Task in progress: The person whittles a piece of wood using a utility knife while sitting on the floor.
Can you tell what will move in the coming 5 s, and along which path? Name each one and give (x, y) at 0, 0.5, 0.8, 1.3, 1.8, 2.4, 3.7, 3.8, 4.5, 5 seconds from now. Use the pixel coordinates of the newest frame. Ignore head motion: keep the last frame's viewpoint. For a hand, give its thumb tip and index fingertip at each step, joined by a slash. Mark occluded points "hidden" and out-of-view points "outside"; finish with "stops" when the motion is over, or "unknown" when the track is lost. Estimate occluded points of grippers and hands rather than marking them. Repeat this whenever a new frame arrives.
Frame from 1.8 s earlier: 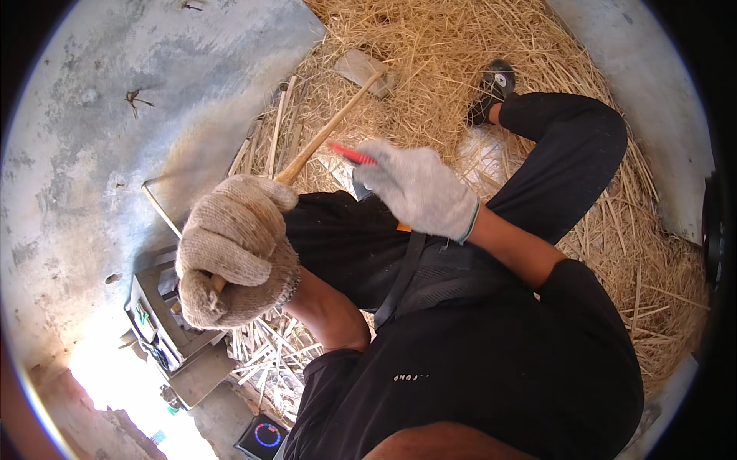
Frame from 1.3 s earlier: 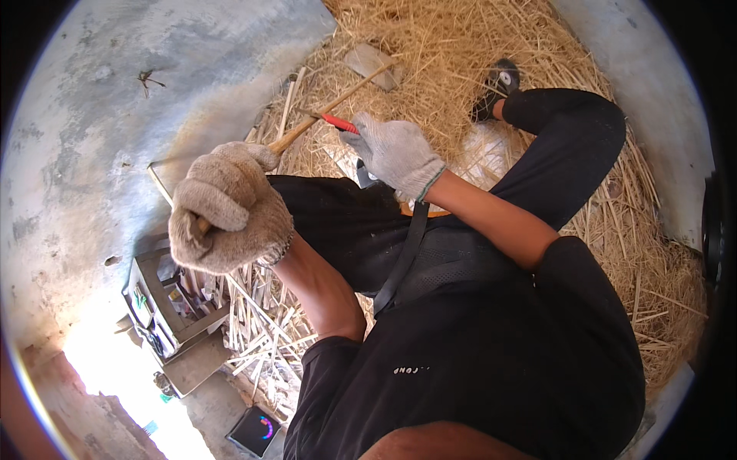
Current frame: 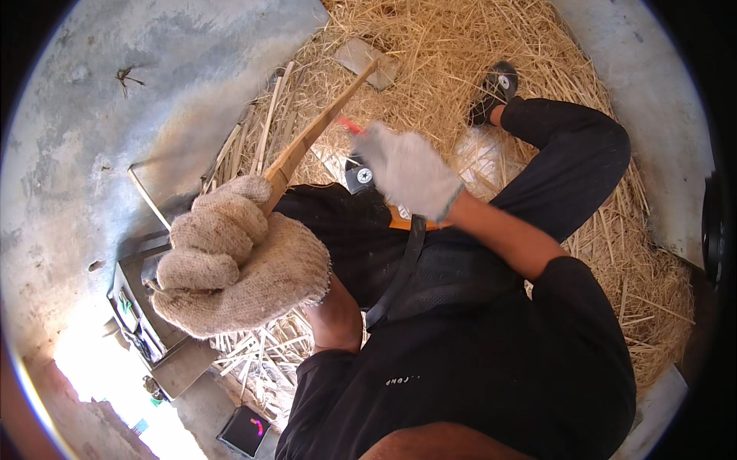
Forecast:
long carved wooden stick: (295, 153) (302, 168) (309, 175) (293, 180) (266, 218) (298, 213) (278, 197) (280, 196) (280, 196) (265, 195)
red-handled utility knife: (354, 128) (348, 157) (369, 117) (337, 169) (319, 165) (342, 178) (384, 116) (380, 115) (386, 112) (381, 123)
left hand: (163, 292)/(233, 276) (159, 336)/(251, 314) (189, 347)/(265, 325) (202, 308)/(234, 308) (169, 312)/(215, 300) (197, 334)/(249, 306) (186, 322)/(238, 296) (185, 321)/(236, 296) (180, 321)/(231, 305) (164, 320)/(218, 305)
right hand: (371, 147)/(375, 139) (365, 171)/(369, 167) (379, 136)/(387, 135) (351, 185)/(359, 173) (333, 177)/(345, 173) (357, 192)/(365, 184) (393, 142)/(396, 126) (389, 139)/(394, 127) (393, 136)/(389, 125) (373, 139)/(384, 138)

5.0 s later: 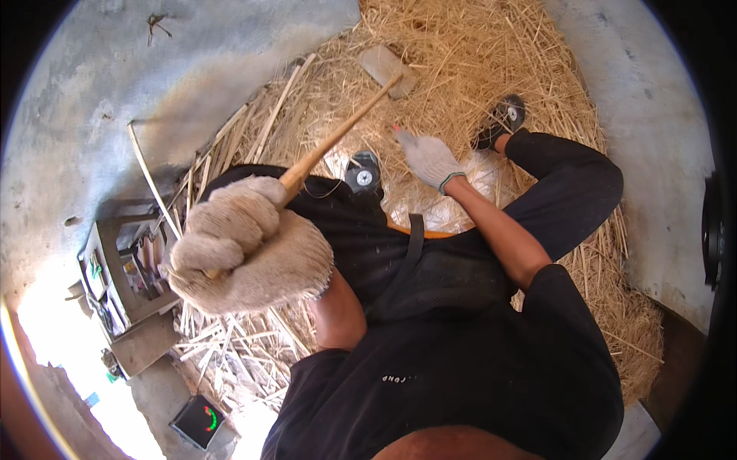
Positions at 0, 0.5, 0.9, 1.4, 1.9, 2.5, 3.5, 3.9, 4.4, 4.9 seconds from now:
long carved wooden stick: (311, 161) (297, 165) (302, 164) (307, 169) (315, 160) (321, 158) (326, 168) (318, 165) (323, 165) (347, 154)
red-handled utility knife: (397, 129) (344, 159) (392, 118) (429, 138) (349, 153) (360, 144) (418, 133) (361, 136) (362, 124) (386, 97)
left hand: (162, 281)/(230, 273) (171, 318)/(225, 262) (175, 290)/(237, 280) (185, 254)/(240, 269) (180, 257)/(237, 250) (187, 271)/(252, 265) (209, 264)/(266, 260) (180, 260)/(246, 252) (176, 260)/(250, 242) (192, 253)/(254, 234)
right hand: (388, 142)/(395, 145) (364, 183)/(352, 170) (399, 144)/(392, 135) (414, 132)/(422, 134) (368, 168)/(365, 164) (376, 155)/(377, 159) (417, 141)/(424, 142) (378, 150)/(377, 148) (372, 137)/(372, 137) (405, 118)/(415, 126)

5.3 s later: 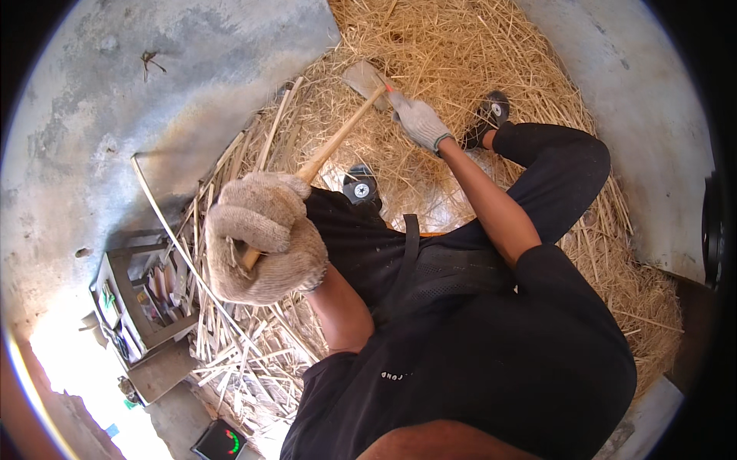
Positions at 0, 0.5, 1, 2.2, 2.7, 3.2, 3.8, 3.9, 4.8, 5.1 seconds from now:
long carved wooden stick: (320, 158) (286, 137) (315, 133) (336, 151) (327, 153) (325, 161) (320, 146) (298, 145) (314, 158) (315, 141)
red-handled utility knife: (389, 87) (371, 117) (392, 126) (380, 135) (353, 173) (422, 125) (341, 150) (326, 148) (390, 92) (344, 129)
left hand: (194, 241)/(256, 229) (178, 189)/(207, 138) (226, 138)/(238, 143) (284, 216)/(278, 197) (278, 223)/(281, 202) (223, 176)/(262, 171) (229, 192)/(233, 175) (212, 199)/(218, 184) (237, 167)/(248, 166) (253, 160)/(234, 154)
right hand: (392, 98)/(401, 122) (374, 138)/(365, 164) (391, 138)/(398, 140) (396, 162)/(391, 150) (364, 194)/(377, 189) (424, 134)/(424, 126) (341, 161)/(355, 160) (330, 160)/(344, 157) (393, 111)/(394, 106) (349, 146)/(350, 142)

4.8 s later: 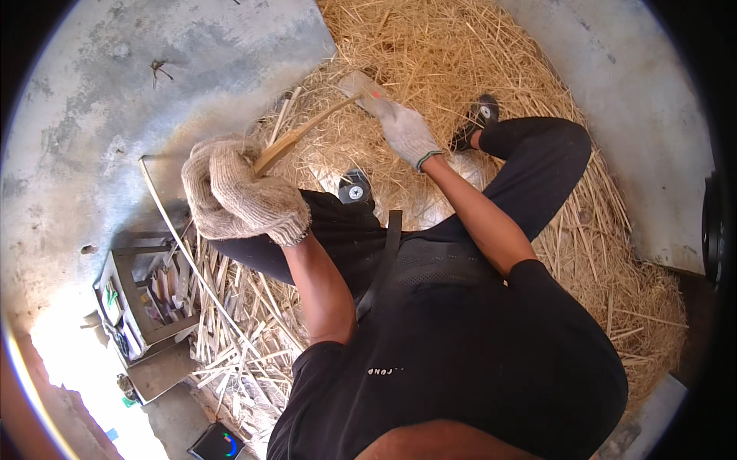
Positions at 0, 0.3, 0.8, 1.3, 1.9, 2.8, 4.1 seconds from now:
long carved wooden stick: (293, 137) (297, 127) (290, 135) (295, 125) (278, 117) (267, 122) (308, 123)
red-handled utility knife: (378, 95) (331, 127) (355, 109) (382, 125) (328, 106) (344, 127) (377, 134)
left hand: (231, 141)/(240, 144) (245, 141)/(231, 137) (223, 170)/(213, 166) (199, 172)/(228, 158) (175, 159)/(210, 137) (181, 119)/(209, 143) (251, 145)/(253, 165)
right hand: (381, 112)/(383, 109) (335, 141)/(338, 139) (360, 117)/(360, 126) (381, 128)/(389, 136) (329, 119)/(336, 136) (340, 142)/(351, 144) (374, 133)/(380, 148)

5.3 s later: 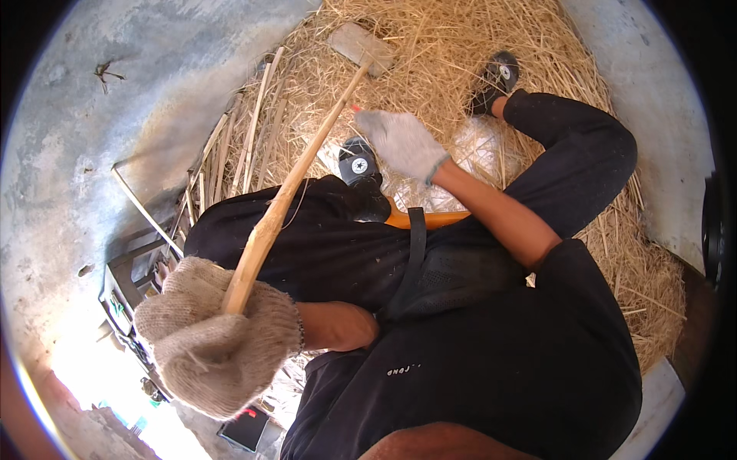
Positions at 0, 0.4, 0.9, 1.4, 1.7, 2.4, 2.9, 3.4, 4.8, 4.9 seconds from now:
long carved wooden stick: (280, 207) (282, 231) (288, 248) (263, 196) (263, 174) (242, 184) (243, 183) (245, 176) (244, 277) (248, 257)
red-handled utility knife: (356, 109) (355, 85) (366, 68) (362, 72) (390, 48) (377, 95) (364, 76) hidden (420, 79) (367, 85)
left hand: (206, 352)/(225, 327) (204, 314)/(224, 309) (214, 303)/(238, 296) (156, 281)/(191, 296) (132, 291)/(175, 300) (132, 256)/(130, 275) (139, 254)/(115, 277) (133, 265)/(130, 276) (178, 344)/(189, 311) (178, 335)/(191, 301)
right hand: (357, 131)/(363, 131) (356, 92)/(373, 101) (364, 73)/(374, 87) (366, 72)/(367, 97) (388, 58)/(383, 70) (373, 89)/(389, 103) (369, 81)/(374, 99) (369, 89)/(378, 89) (415, 89)/(424, 96) (376, 104)/(386, 112)

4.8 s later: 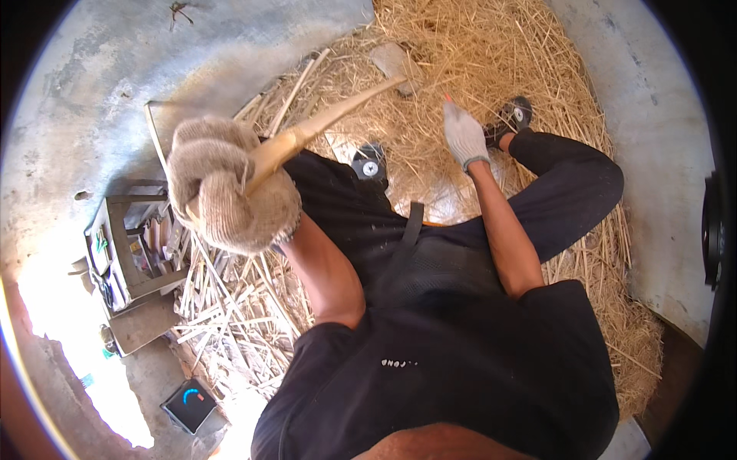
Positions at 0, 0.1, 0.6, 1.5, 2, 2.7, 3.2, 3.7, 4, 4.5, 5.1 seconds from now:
long carved wooden stick: (304, 132) (313, 120) (310, 125) (311, 119) (302, 132) (330, 104) (315, 100) (345, 104) (359, 101) (335, 112) (329, 110)
red-handled utility knife: (448, 100) (406, 87) (359, 140) (365, 121) (384, 109) (384, 105) (414, 91) (357, 127) (425, 106) (395, 101) (411, 82)
left hand: (216, 164)/(235, 153) (221, 158)/(241, 146) (237, 171)/(257, 177) (228, 154)/(251, 153) (207, 155)/(236, 156) (202, 148)/(219, 132) (235, 141)/(225, 144) (295, 162)/(270, 170) (240, 199)/(273, 165) (165, 260)/(256, 177) (162, 210)/(234, 161)
right hand: (442, 107)/(448, 117) (410, 101)/(415, 115) (362, 153)/(370, 147) (368, 129)/(375, 127) (387, 119)/(396, 120) (378, 121)/(387, 121) (413, 99)/(414, 103) (364, 138)/(373, 143) (418, 112)/(427, 125) (392, 116)/(404, 122) (412, 93)/(412, 100)

